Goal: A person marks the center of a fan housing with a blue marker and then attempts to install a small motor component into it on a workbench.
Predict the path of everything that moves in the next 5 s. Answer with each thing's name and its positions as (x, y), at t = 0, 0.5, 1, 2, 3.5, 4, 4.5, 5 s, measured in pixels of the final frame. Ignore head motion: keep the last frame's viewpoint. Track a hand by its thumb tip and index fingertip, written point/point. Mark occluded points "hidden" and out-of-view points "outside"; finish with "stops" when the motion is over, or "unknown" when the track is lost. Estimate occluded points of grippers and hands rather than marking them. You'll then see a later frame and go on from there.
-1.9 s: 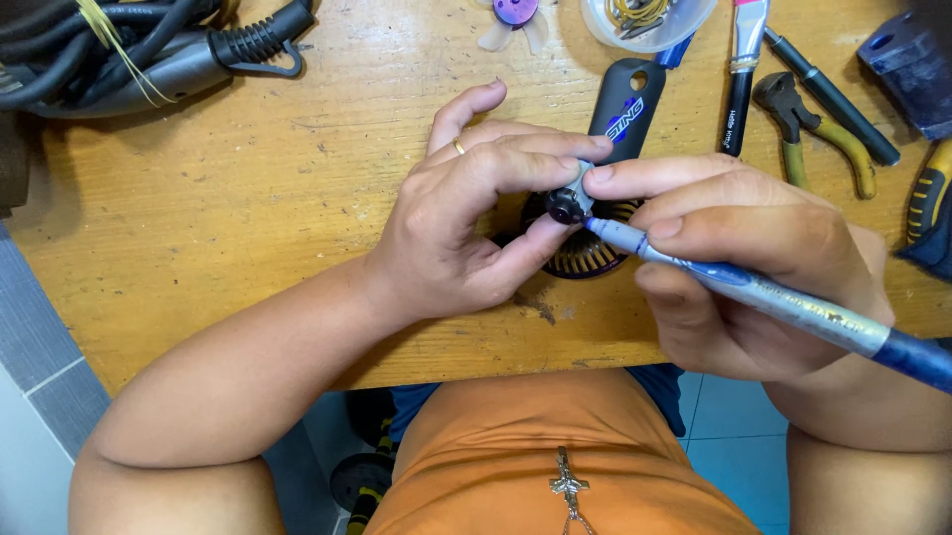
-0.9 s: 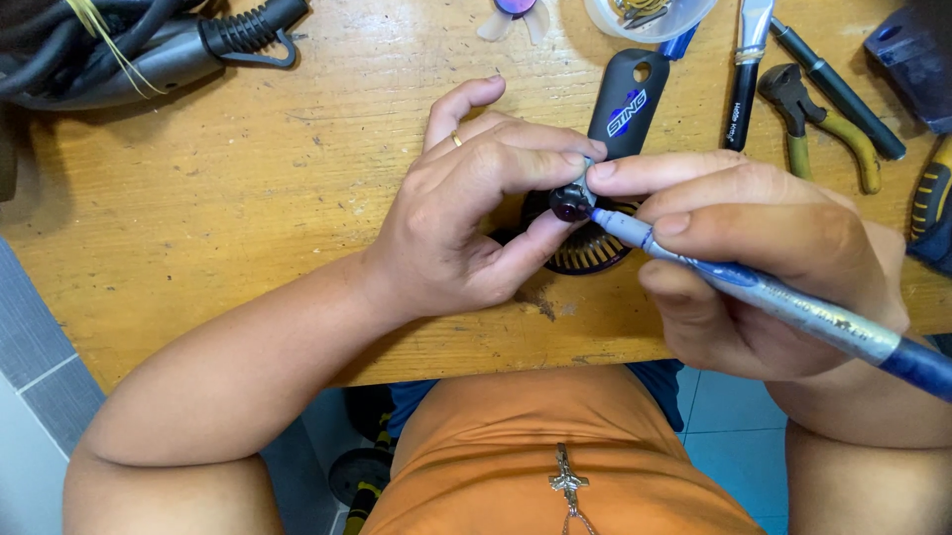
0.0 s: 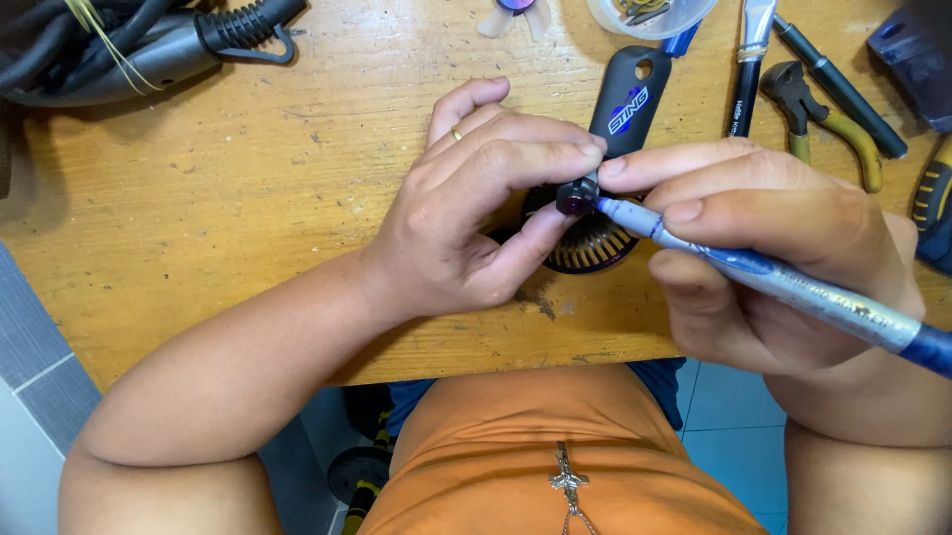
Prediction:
blue marker pen: (785, 281) (791, 278) (796, 268) (802, 232) (799, 254) (805, 253) (800, 262) (802, 262)
small silver motor with black end cap: (579, 193) (581, 193) (575, 184) (577, 173) stops
left hand: (573, 201)/(586, 171) (559, 203)/(599, 161) (569, 199)/(600, 134) (569, 193)/(590, 142) (582, 204)/(594, 117) (580, 209)/(565, 154) (576, 206)/(575, 136) (578, 204)/(587, 137)
right hand: (672, 266)/(671, 224) (677, 260)/(689, 221) (672, 238)/(696, 212) (674, 210)/(685, 190) (664, 228)/(680, 193) (668, 222)/(684, 192) (666, 227)/(683, 198) (674, 224)/(693, 197)

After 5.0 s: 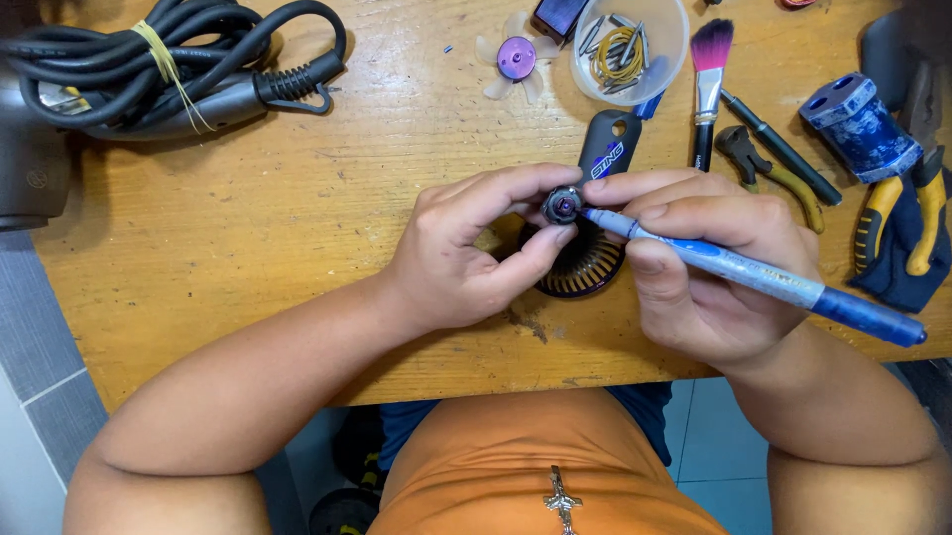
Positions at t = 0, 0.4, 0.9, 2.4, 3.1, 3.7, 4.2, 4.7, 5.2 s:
blue marker pen: (744, 272) (745, 274) (740, 275) (744, 276) (746, 276) (749, 282) (770, 268) (771, 273) (763, 279)
small silver motor with black end cap: (562, 204) (560, 205) (556, 205) (562, 205) (565, 213) (564, 215) (566, 221) stops
left hand: (565, 231)/(572, 175) (564, 227)/(577, 165) (558, 226)/(554, 188) (557, 223)/(579, 170) (554, 229)/(585, 172) (556, 231)/(584, 176) (558, 238)/(571, 186) stops
right hand: (643, 243)/(658, 222) (637, 245)/(648, 224) (632, 249)/(648, 227) (637, 252)/(655, 225) (644, 248)/(662, 223) (645, 255)/(659, 234) (677, 242)/(680, 230) (684, 263)/(689, 235) (676, 270)/(675, 235)

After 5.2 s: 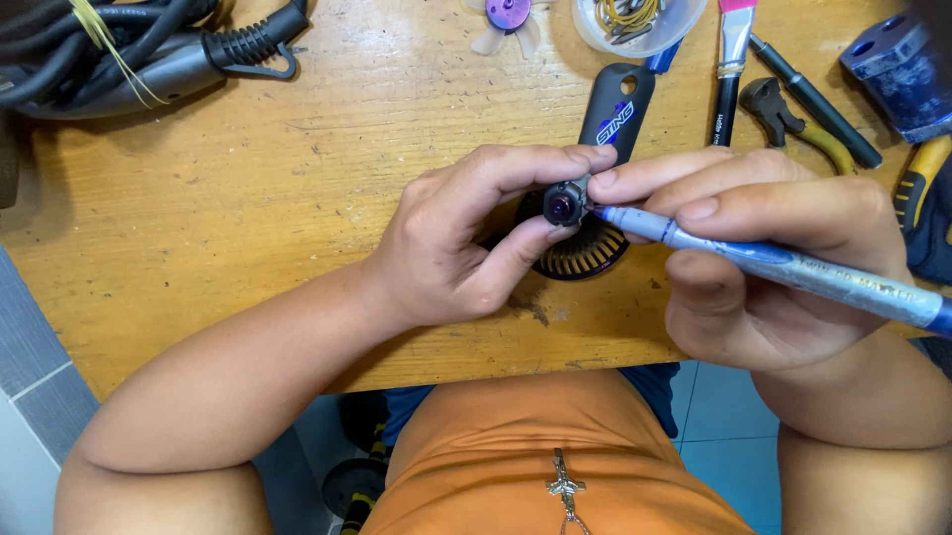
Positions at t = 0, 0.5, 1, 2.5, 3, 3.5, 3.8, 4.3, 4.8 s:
right hand: (695, 259)/(694, 217) (688, 256)/(693, 219) (679, 253)/(685, 221) (683, 262)/(680, 230) (698, 255)/(691, 221) (696, 254)/(688, 225) (694, 248)/(694, 216) stops

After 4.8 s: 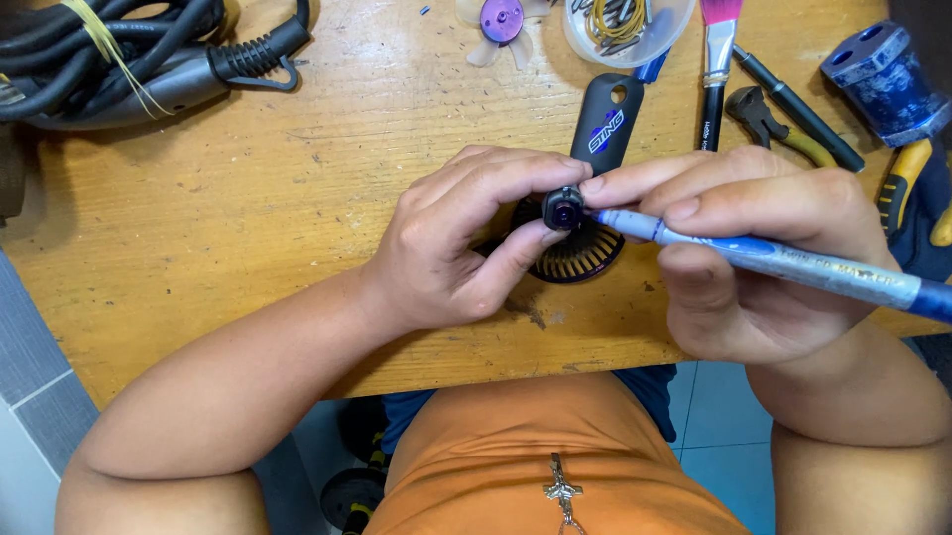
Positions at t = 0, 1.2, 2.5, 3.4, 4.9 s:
blue marker pen: (794, 262) (798, 262) (803, 279) (791, 298) (778, 289)
small silver motor with black end cap: (562, 208) (563, 211) (565, 228) (568, 226) (557, 221)
left hand: (554, 225)/(570, 174) (548, 220)/(571, 174) (550, 230)/(577, 201) (551, 220)/(573, 201) (563, 243)/(567, 182)
right hand: (687, 254)/(682, 223) (685, 256)/(685, 220) (692, 272)/(687, 240) (673, 286)/(663, 250) (674, 285)/(667, 242)

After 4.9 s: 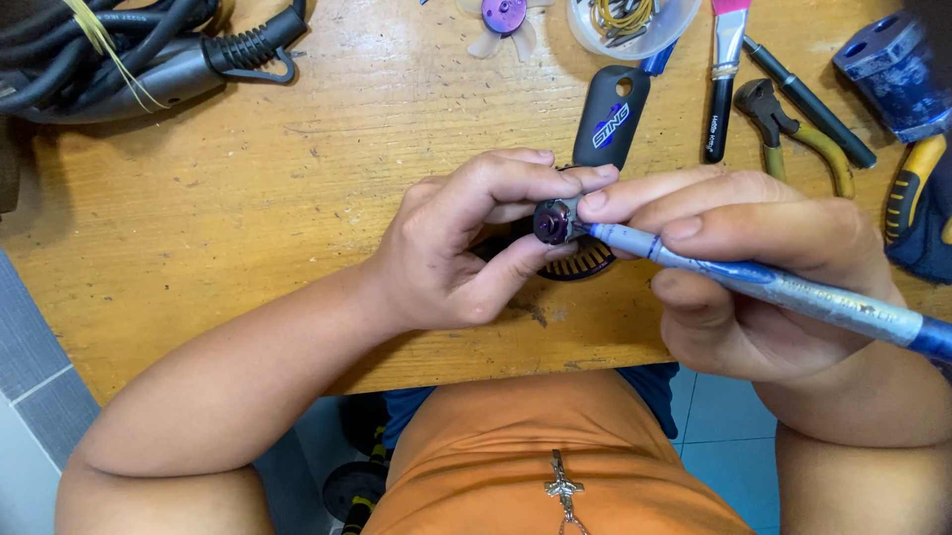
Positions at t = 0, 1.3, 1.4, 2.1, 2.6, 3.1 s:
blue marker pen: (788, 291) (793, 294) (786, 290) (767, 209) (704, 181) (803, 254)
left hand: (566, 241)/(571, 179) (566, 238)/(575, 183) (566, 238)/(575, 183) (552, 231)/(555, 185) (553, 227)/(571, 175) (548, 226)/(572, 202)
right hand: (680, 286)/(673, 241) (675, 295)/(672, 248) (674, 292)/(669, 243) (707, 165)/(696, 157) (619, 206)/(638, 148) (780, 269)/(713, 176)

